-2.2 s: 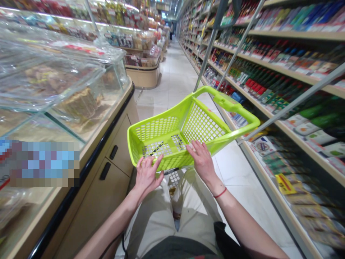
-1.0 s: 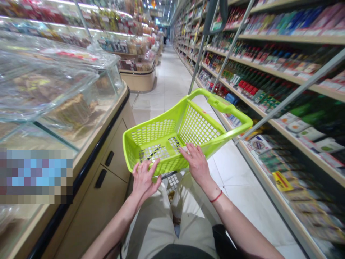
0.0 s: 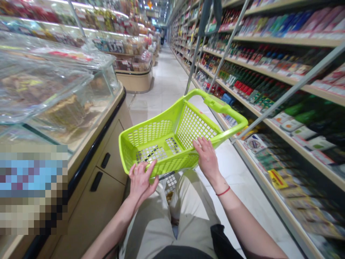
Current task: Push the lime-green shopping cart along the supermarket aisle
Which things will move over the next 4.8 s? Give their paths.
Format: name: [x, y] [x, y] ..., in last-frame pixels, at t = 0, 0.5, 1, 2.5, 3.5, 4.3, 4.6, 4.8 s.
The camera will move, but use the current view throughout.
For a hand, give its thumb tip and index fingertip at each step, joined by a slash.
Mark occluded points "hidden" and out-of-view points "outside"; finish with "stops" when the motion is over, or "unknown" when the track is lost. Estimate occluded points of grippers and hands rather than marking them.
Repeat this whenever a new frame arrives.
right hand: [203, 152]/[191, 142] [208, 149]/[197, 139] [205, 151]/[194, 142] [215, 145]/[207, 137] [228, 142]/[220, 132] [231, 140]/[223, 130] [241, 132]/[234, 123] [235, 137]/[227, 127]

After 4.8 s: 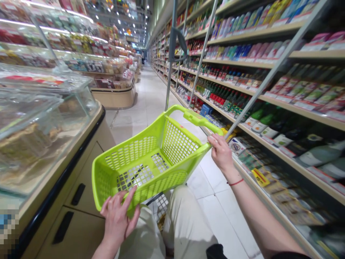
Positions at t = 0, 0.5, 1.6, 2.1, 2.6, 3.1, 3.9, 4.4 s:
right hand: [215, 147]/[206, 139] [221, 140]/[213, 133] [211, 150]/[203, 142] [215, 146]/[207, 138] [211, 150]/[202, 142] [199, 158]/[189, 152] [197, 160]/[187, 152] [192, 162]/[182, 154]

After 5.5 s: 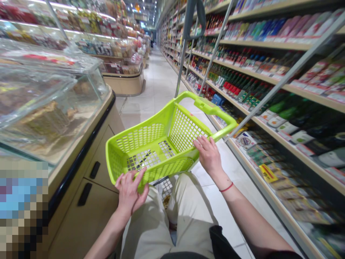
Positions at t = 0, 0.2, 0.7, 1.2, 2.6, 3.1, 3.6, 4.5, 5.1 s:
right hand: [202, 149]/[192, 142] [203, 149]/[194, 141] [197, 153]/[187, 144] [193, 155]/[183, 146] [195, 154]/[186, 145] [198, 153]/[188, 144] [187, 159]/[177, 150] [188, 158]/[178, 150] [182, 161]/[173, 152]

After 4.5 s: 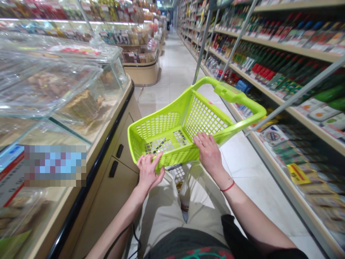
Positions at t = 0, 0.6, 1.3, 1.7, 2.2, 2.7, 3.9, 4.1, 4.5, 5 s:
right hand: [204, 147]/[194, 138] [198, 149]/[189, 139] [193, 151]/[184, 141] [203, 147]/[193, 138] [189, 153]/[180, 144] [199, 149]/[188, 140] [184, 154]/[174, 146] [192, 150]/[182, 143] stops

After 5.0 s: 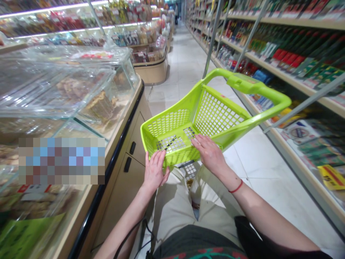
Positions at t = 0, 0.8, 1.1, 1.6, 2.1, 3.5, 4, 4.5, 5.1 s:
right hand: [202, 148]/[191, 141] [192, 153]/[180, 145] [205, 147]/[195, 139] [192, 153]/[180, 145] [195, 152]/[184, 144] [197, 152]/[184, 144] [174, 160]/[163, 152] [183, 156]/[172, 149] [181, 157]/[171, 150]

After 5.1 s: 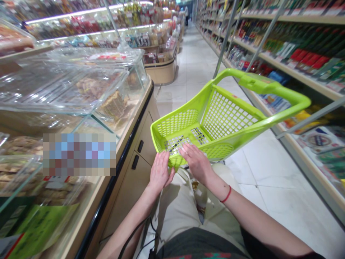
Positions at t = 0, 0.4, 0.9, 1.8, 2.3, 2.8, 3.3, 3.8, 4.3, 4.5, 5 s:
right hand: [189, 158]/[179, 150] [182, 160]/[172, 151] [196, 156]/[185, 147] [201, 153]/[191, 144] [189, 159]/[179, 149] [207, 151]/[197, 141] [200, 154]/[189, 146] [208, 149]/[199, 140] [211, 149]/[200, 141] [218, 146]/[208, 137] [207, 150]/[197, 142]

